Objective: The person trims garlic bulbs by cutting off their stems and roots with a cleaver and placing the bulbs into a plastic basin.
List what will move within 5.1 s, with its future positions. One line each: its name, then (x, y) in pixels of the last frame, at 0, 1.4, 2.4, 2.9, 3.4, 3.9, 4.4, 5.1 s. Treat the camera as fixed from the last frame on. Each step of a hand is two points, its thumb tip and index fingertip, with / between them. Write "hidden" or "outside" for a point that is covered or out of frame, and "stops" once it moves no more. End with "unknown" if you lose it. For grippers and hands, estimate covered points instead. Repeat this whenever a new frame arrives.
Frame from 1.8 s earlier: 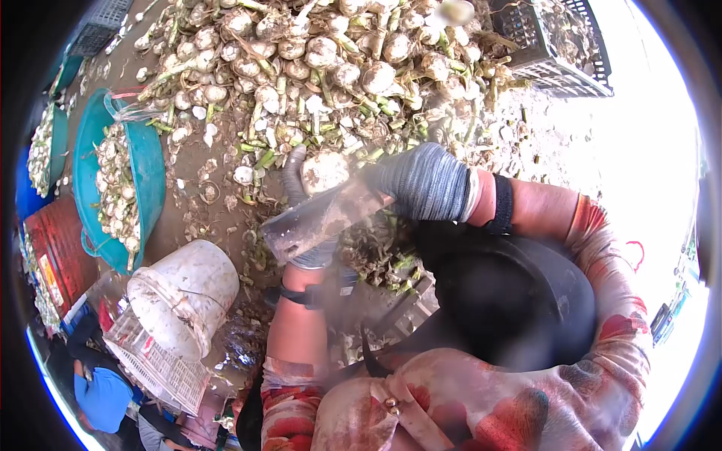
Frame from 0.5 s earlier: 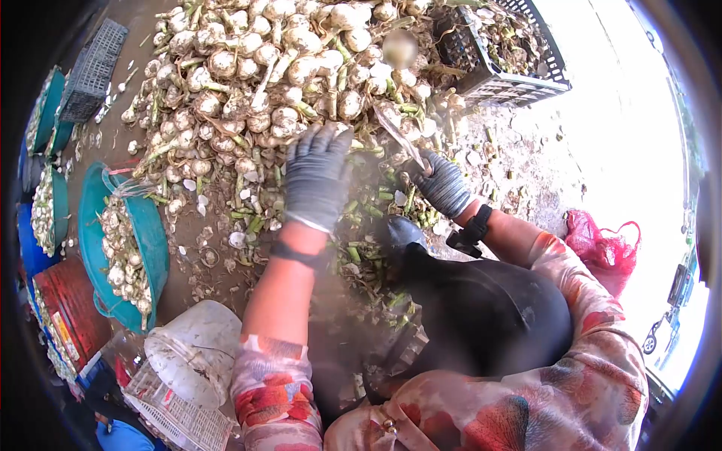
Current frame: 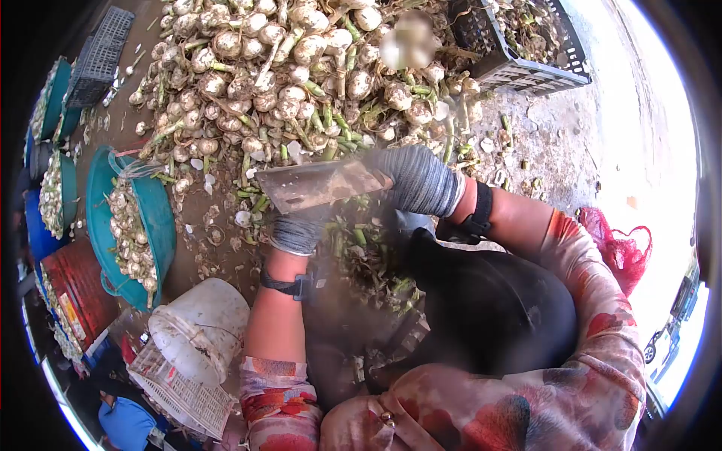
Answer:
cleaver: (322, 185) (305, 258) (387, 112) (386, 125) (383, 130) (379, 137) (379, 136) (310, 171)
small garlic bulb: hidden hidden hidden (282, 153) (282, 154) (285, 155) (317, 150) hidden
garlic bulb: hidden hidden hidden hidden (353, 183) (353, 183) (353, 183) (343, 194)
left hand: (325, 187)/(321, 174) (315, 238)/(318, 219) (280, 126)/(256, 105) (333, 251)/(329, 229) (316, 160)/(294, 151) (314, 160)/(292, 146) (325, 160)/(309, 145) (213, 310)/(182, 295)
right hand: (378, 181)/(378, 166) (359, 224)/(344, 216) (399, 146)/(402, 135) (399, 159)/(410, 153) (397, 161)/(406, 153) (393, 166)/(406, 159) (391, 167)/(400, 161) (342, 200)/(354, 186)

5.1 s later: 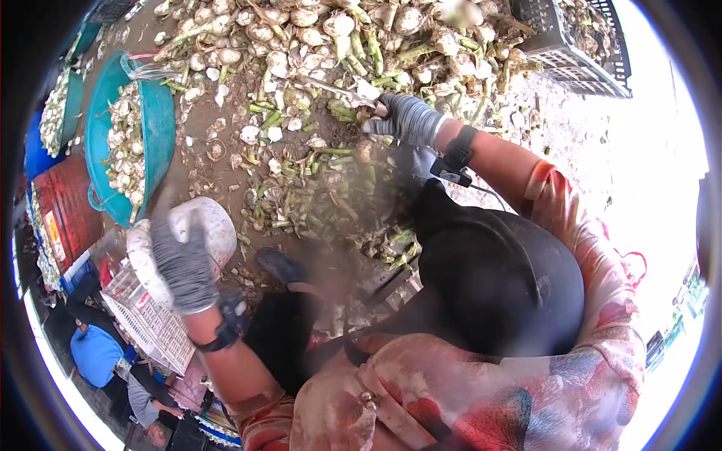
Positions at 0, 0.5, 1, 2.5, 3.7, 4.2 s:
cleaver: (336, 91) (360, 92) (339, 168) (385, 95) (354, 68) (344, 125)
garlic bulb: (367, 122) (354, 126) (337, 137) hidden hidden hidden
garlic bulb: hidden hidden hidden hidden (374, 130) (332, 125)
left hand: (197, 218)/(166, 197) (376, 139)/(376, 120) (345, 161)/(347, 147) (332, 136)/(314, 114) (386, 154)/(366, 115) (347, 131)/(346, 125)
right hand: (365, 127)/(379, 118) (359, 123)/(376, 122) (406, 153)/(398, 142) (414, 127)/(426, 120) (379, 127)/(381, 125) (389, 141)/(391, 122)

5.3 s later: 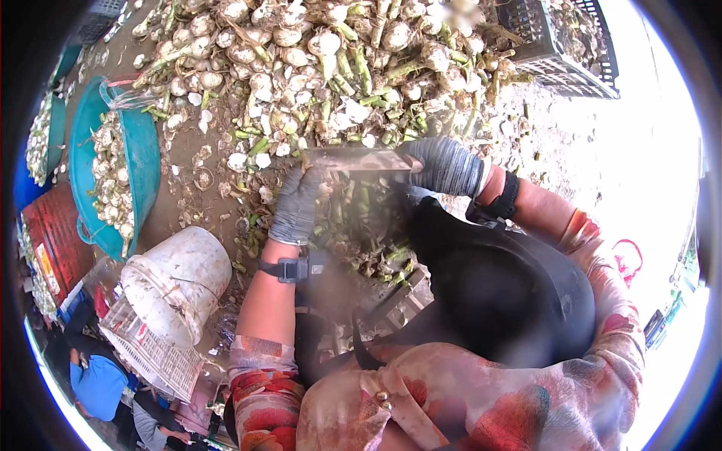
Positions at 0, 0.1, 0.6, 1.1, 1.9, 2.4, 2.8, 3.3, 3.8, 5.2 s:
cleaver: (359, 161) (337, 178) (336, 75) (342, 131) (367, 144) (361, 183) (509, 120) (509, 112) (471, 128) (301, 93)
garlic bulb: (312, 171) (317, 166) (356, 174) hidden hidden hidden hidden hidden hidden hidden
garlic bulb: hidden hidden hidden (337, 155) (338, 169) (343, 167) (92, 241) hidden hidden hidden
left hand: (321, 175)/(321, 163) (325, 179)/(325, 165) (378, 179)/(367, 138) (338, 149)/(352, 139) (366, 181)/(357, 157) (368, 191)/(354, 149) (75, 237)/(75, 222) (410, 84)/(403, 47) (413, 131)/(405, 85) (289, 173)/(291, 161)
right hand: (401, 177)/(399, 164) (389, 180)/(386, 165) (356, 137)/(365, 135) (391, 158)/(395, 144) (415, 156)/(414, 143) (413, 176)/(404, 157) (499, 139)/(502, 139) (494, 149)/(491, 140) (455, 158)/(451, 152) (308, 129)/(308, 105)

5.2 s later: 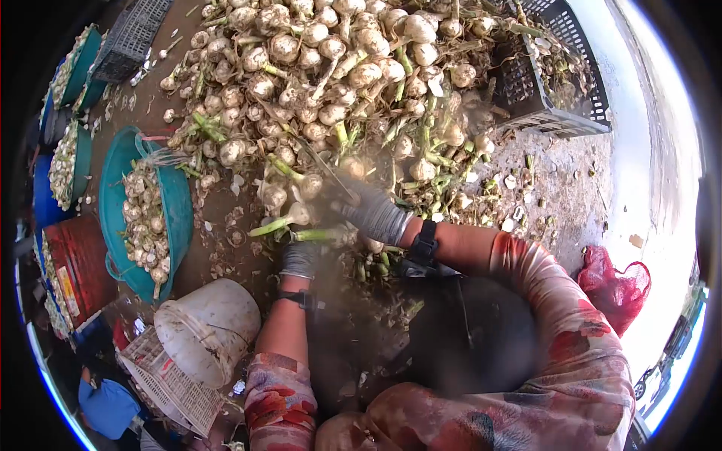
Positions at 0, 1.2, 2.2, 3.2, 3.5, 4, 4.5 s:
cleaver: (327, 171) (291, 206) (327, 261) (318, 205) (330, 219) (382, 169) (304, 242)
garlic bulb: (299, 214) (259, 195) (314, 225) hidden hidden hidden hidden
garlic bulb: hidden hidden hidden (348, 237) (328, 233) hidden hidden
left hand: (316, 237)/(318, 226) (272, 203)/(249, 181) (332, 249)/(316, 221) (326, 220)/(336, 199) (336, 236)/(334, 220) (243, 211)/(243, 223) (297, 236)/(276, 213)
right hand: (335, 204)/(333, 182) (341, 208)/(338, 194) (388, 235)/(374, 220) (356, 246)/(349, 212) (379, 219)/(388, 209) (407, 196)/(416, 195) (360, 231)/(355, 218)

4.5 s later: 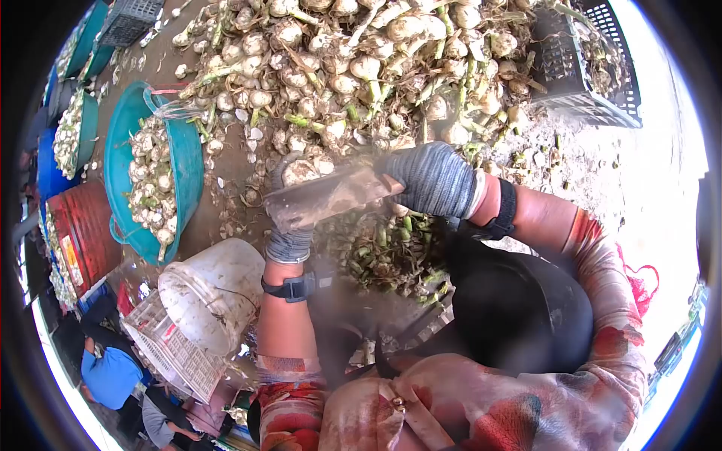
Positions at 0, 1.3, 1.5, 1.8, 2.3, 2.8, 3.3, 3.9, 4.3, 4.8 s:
cleaver: (331, 197) (365, 184) (402, 119) (396, 81) (370, 202) (432, 127) (412, 148) (402, 133) (400, 101) (378, 205)
garlic bulb: (301, 174) (361, 183) hidden hidden hidden hidden hidden hidden hidden hidden
garlic bulb: hidden hidden (363, 176) (365, 165) (356, 171) (156, 221) hidden hidden hidden hidden
garlic bulb: hidden (299, 145) (299, 145) (299, 145) (299, 145) (299, 145) (294, 147) (361, 189) (392, 165) (372, 162)
left hand: (320, 192)/(297, 167) (373, 184)/(371, 178) (375, 186)/(369, 174) (382, 172)/(368, 149) (375, 186)/(380, 169) (154, 222)/(160, 199) (301, 169)/(301, 150) (375, 198)/(368, 179) (419, 181)/(382, 133) (359, 159)/(389, 149)
right hand: (395, 189)/(389, 174) (416, 194)/(415, 172) (421, 163)/(433, 154) (393, 153)/(392, 159) (433, 188)/(432, 181) (463, 150)/(470, 144) (447, 168)/(451, 159) (414, 168)/(419, 160) (407, 154)/(407, 171) (440, 192)/(434, 177)

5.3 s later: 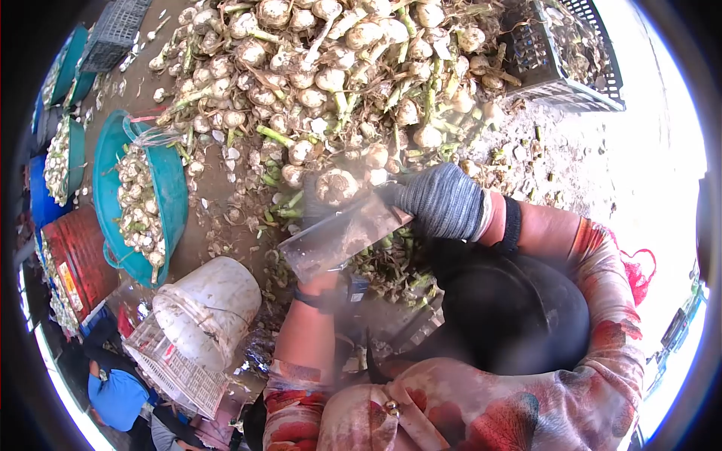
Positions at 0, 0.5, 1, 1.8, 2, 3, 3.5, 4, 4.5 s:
cleaver: (343, 236) (367, 179) (387, 132) (333, 227) (347, 217) (364, 160) (383, 133) (324, 194) (351, 211)
garlic bulb: (335, 187) (343, 201) hidden hidden hidden hidden hidden hidden hidden
garlic bulb: (300, 152) (300, 152) (300, 152) (331, 185) (338, 187) (279, 197) hidden hidden hidden
garlic bulb: hidden hidden hidden hidden hidden hidden (276, 123) (308, 167) (333, 186)
left hand: (321, 187)/(350, 173) (377, 210)/(352, 185) (237, 173)/(224, 147) (323, 180)/(349, 177) (345, 199)/(359, 184) (280, 201)/(278, 190) (282, 132)/(260, 118) (317, 193)/(312, 168) (354, 208)/(343, 181)
right hand: (407, 207)/(395, 196) (406, 173)/(401, 162) (426, 154)/(426, 138) (394, 204)/(382, 191) (402, 189)/(394, 178) (409, 174)/(416, 166) (412, 161)/(426, 158) (385, 189)/(378, 171) (399, 191)/(389, 175)

